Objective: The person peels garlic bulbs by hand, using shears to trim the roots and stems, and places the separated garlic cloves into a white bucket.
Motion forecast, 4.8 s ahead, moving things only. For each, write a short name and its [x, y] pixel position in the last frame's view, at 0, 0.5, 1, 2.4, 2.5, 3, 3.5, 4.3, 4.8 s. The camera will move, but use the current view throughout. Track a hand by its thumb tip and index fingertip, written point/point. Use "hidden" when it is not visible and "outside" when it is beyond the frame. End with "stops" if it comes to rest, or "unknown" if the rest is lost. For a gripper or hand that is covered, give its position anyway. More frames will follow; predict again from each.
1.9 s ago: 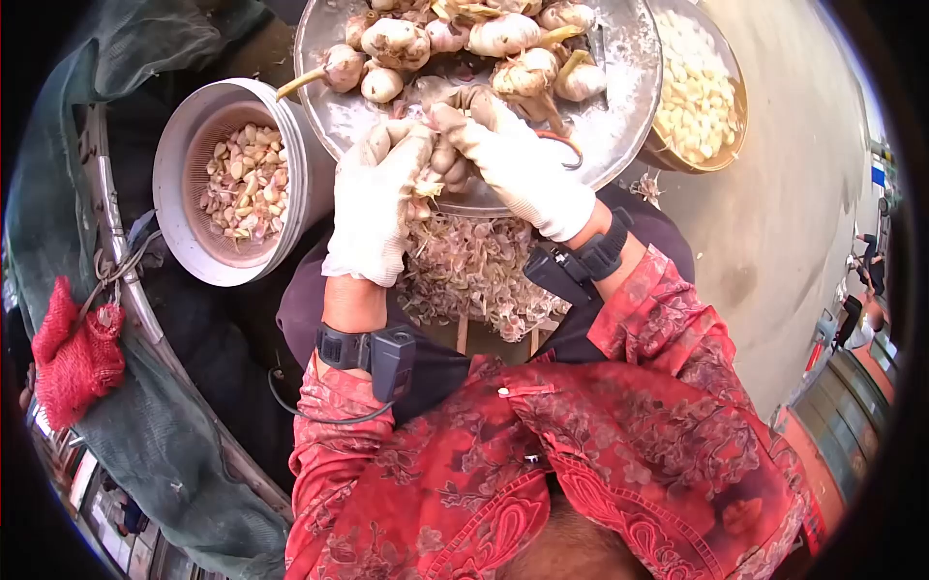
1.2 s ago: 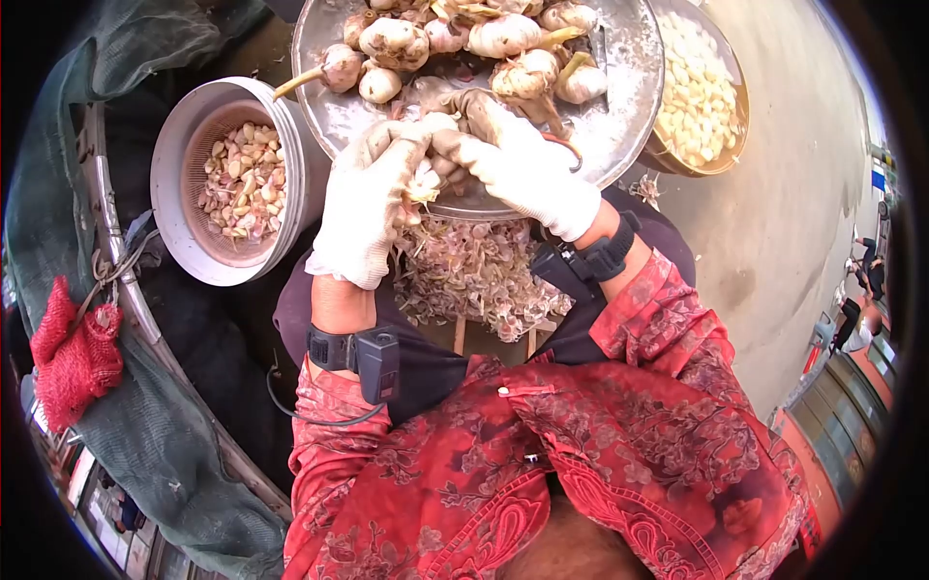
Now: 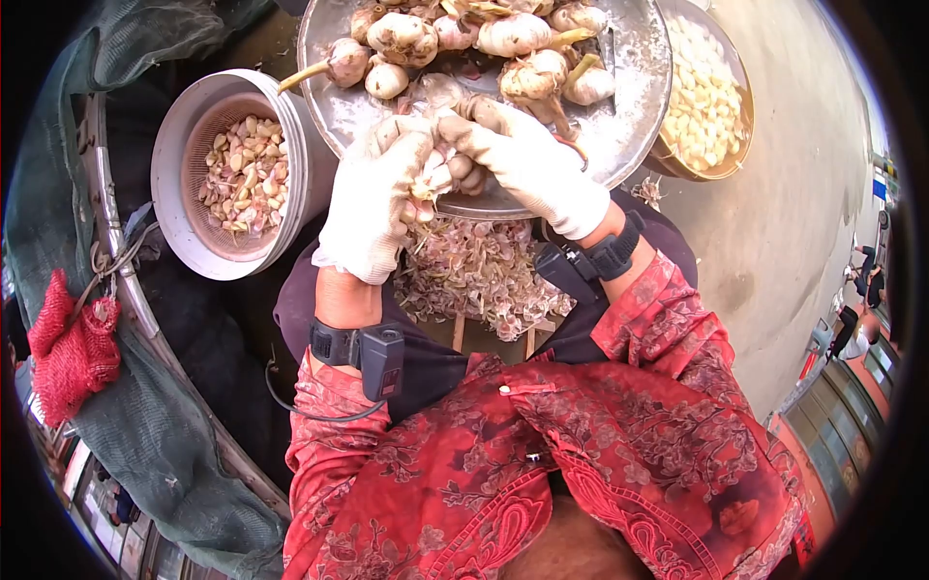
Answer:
partly peeled garlic bulb: [427, 184] [422, 177] [424, 188] [406, 197] [401, 197] [393, 204] [427, 219] [439, 217] [463, 280]
small dark knife: [610, 52] [610, 52] [610, 52] [610, 52] [610, 52] [610, 52] [610, 52] [613, 40] [589, 138]
left hand: [425, 135]/[434, 143] [420, 121]/[425, 125] [421, 131]/[436, 132] [398, 139]/[418, 147] [389, 137]/[408, 145] [378, 142]/[399, 144] [433, 153]/[444, 160] [444, 163]/[450, 165] [467, 243]/[467, 208]
right hand: [445, 129]/[442, 146] [453, 122]/[440, 137] [490, 99]/[470, 104] [572, 147]/[586, 131] [577, 149]/[588, 135] [560, 171]/[569, 157] [617, 67]/[632, 64] [606, 52]/[619, 58] [599, 151]/[578, 168]

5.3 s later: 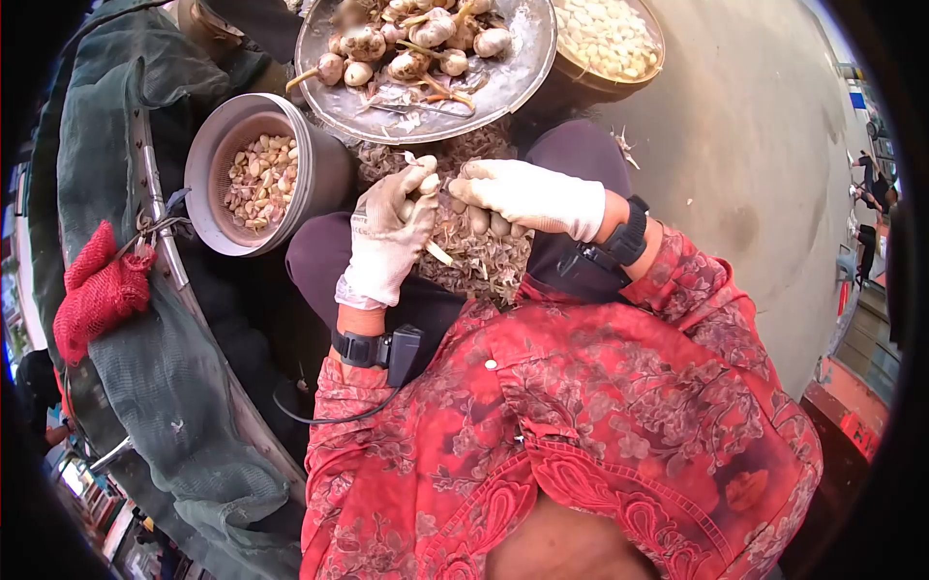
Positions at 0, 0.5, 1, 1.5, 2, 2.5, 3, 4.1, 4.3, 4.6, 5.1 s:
partly peeled garlic bulb: [430, 217] [438, 250] [448, 259] [438, 267] [454, 268] [451, 259] [420, 219] hidden hidden hidden hidden
small dark knife: [451, 186] [455, 221] [467, 231] [482, 227] [491, 222] [499, 218] [506, 214] hidden hidden hidden [519, 136]
left hand: [430, 199]/[425, 166] [442, 233]/[449, 194] [450, 226]/[448, 203] [429, 218]/[436, 196] [461, 234]/[458, 210] [446, 215]/[454, 207] [412, 180]/[421, 183] [451, 206]/[448, 193] [444, 214]/[442, 201] [451, 216]/[451, 204] [435, 200]/[439, 188]
right hand: [452, 186]/[463, 210] [456, 217]/[469, 238] [470, 225]/[472, 243] [487, 229]/[490, 241] [476, 234]/[481, 250] [472, 226]/[479, 218] [499, 231]/[517, 217] [538, 162]/[539, 155] [538, 156]/[552, 164] [535, 155]/[551, 163] [520, 150]/[530, 159]

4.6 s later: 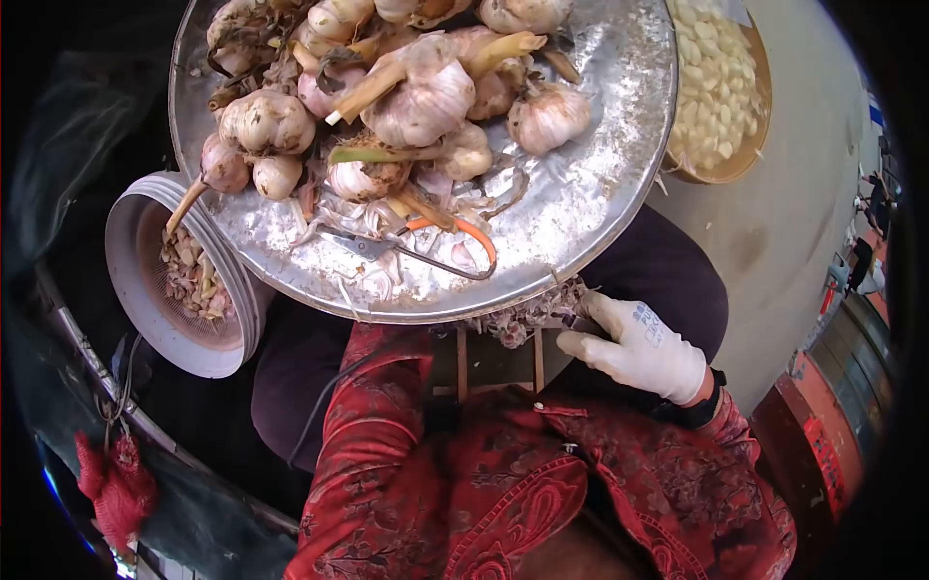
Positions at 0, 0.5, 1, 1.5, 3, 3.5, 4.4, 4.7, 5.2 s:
partly peeled garlic bulb: hidden hidden [454, 389] [485, 475] hidden [484, 475] [487, 456] [492, 452] [495, 449]
small dark knife: hidden [550, 330] [525, 383] [532, 465] hidden hidden [521, 442] [520, 419] [540, 406]
left hand: [434, 265]/[433, 242] [414, 265]/[418, 239] [455, 367]/[451, 329] [503, 470]/[496, 430] [481, 454]/[479, 448] [490, 470]/[480, 442] [474, 439]/[489, 428] [479, 437]/[494, 423] [490, 432]/[497, 405]
right hand: [568, 342]/[585, 337] [551, 359]/[559, 337] [513, 410]/[514, 380] [510, 478]/[509, 473] [500, 477]/[500, 455] [515, 472]/[506, 456] [503, 470]/[502, 432] [506, 446]/[509, 407] [523, 430]/[513, 407]

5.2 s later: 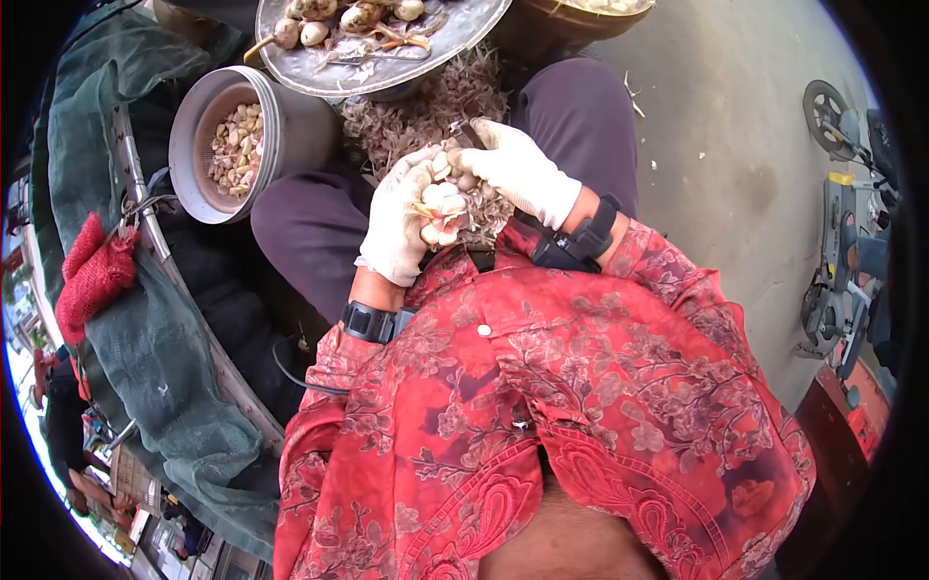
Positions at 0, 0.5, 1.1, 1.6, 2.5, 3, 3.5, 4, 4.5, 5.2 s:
partly peeled garlic bulb: [441, 212] [443, 221] [446, 232] [445, 230] [410, 205] [349, 171] [340, 175] [336, 177] [341, 177] [333, 168]
small dark knife: [469, 135] [464, 141] [463, 150] [462, 143] [457, 94] [324, 50] hidden hidden hidden outside
left hand: [426, 163]/[437, 152] [439, 169]/[445, 163] [438, 183]/[436, 175] [432, 187]/[430, 173] [398, 161]/[397, 159] [329, 129]/[336, 127] [326, 132]/[334, 131] [322, 132]/[331, 131] [326, 132]/[332, 134] [310, 129]/[330, 116]
right hand: [455, 156]/[450, 149] [451, 161]/[449, 167] [450, 174]/[451, 176] [449, 167]/[443, 175] [427, 115]/[445, 117] [308, 63]/[328, 49] [293, 68]/[305, 62] [290, 65]/[300, 56] [294, 97]/[300, 80] outside

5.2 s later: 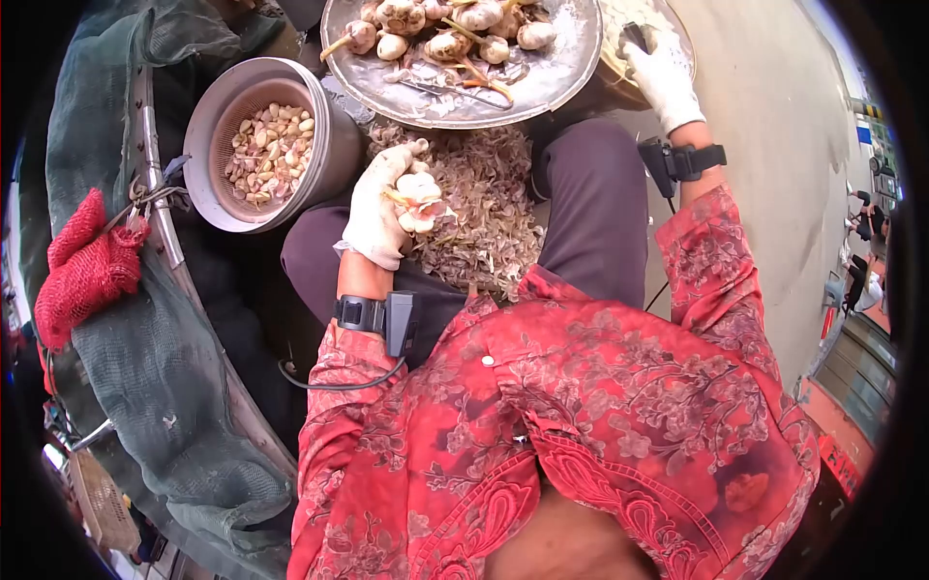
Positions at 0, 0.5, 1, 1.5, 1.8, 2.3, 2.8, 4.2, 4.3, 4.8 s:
partly peeled garlic bulb: [417, 200] [424, 207] [433, 218] [448, 227] [447, 239] [433, 244] [433, 255] [461, 269] [451, 265] [424, 268]
small dark knife: [634, 38] [575, 54] [503, 81] stops
garlic clove: hidden hidden hidden hidden hidden hidden [488, 261] [481, 238] [488, 241] [494, 219]
left hand: [401, 154]/[419, 145] [408, 169]/[423, 156] [414, 160]/[445, 165] [405, 198]/[442, 202] [415, 205]/[427, 201] [394, 207]/[413, 216] [400, 219]/[424, 228] [453, 236]/[464, 239] [445, 231]/[457, 231] [405, 237]/[421, 237]
right hand: [625, 41]/[631, 38] [478, 94]/[497, 79] [438, 212]/[446, 200] [460, 251]/[469, 218] [465, 249]/[460, 219] [474, 244]/[456, 241] [493, 249]/[483, 253] [495, 227]/[475, 219] [500, 230]/[477, 220] [509, 212]/[486, 197]

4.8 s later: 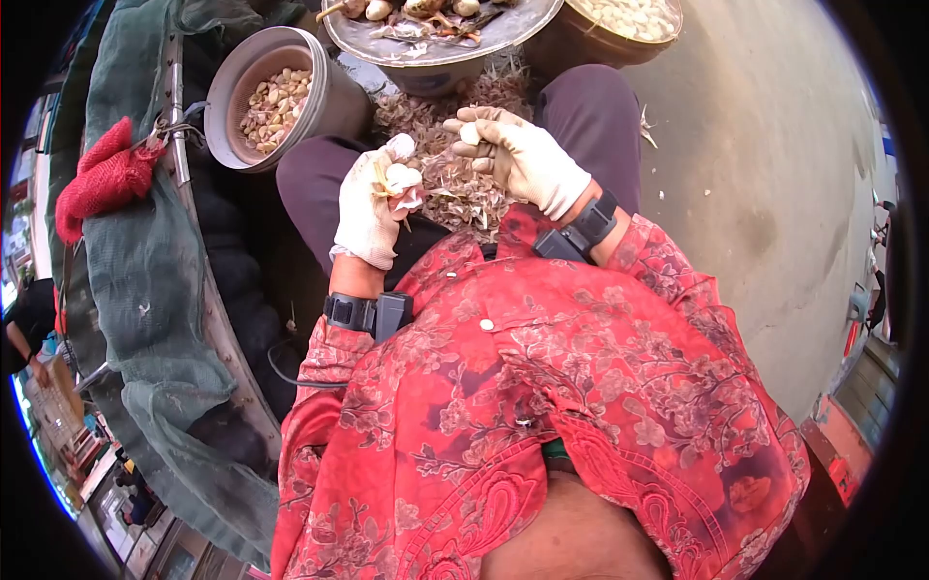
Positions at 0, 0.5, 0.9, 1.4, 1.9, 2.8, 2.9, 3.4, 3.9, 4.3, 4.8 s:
partly peeled garlic bulb: [401, 181] [414, 173] [425, 175] [429, 166] [429, 193] [437, 187] [428, 185] [413, 172] [419, 191] [429, 192] [413, 184]
left hand: [383, 149]/[400, 153] [397, 137]/[411, 146] [414, 145]/[424, 153] [412, 130]/[426, 140] [434, 156]/[433, 150] [437, 151]/[433, 153] [426, 147]/[431, 154] [405, 137]/[415, 136] [419, 142]/[432, 156] [426, 151]/[433, 161] [415, 141]/[417, 148]
right hand: [483, 124]/[464, 114] [437, 151]/[444, 161] [419, 171]/[443, 165] [437, 134]/[437, 161] [450, 128]/[461, 163] [438, 128]/[442, 172] [438, 134]/[439, 169] [446, 132]/[434, 153] [456, 135]/[438, 143] [449, 124]/[431, 132] [453, 130]/[432, 136]

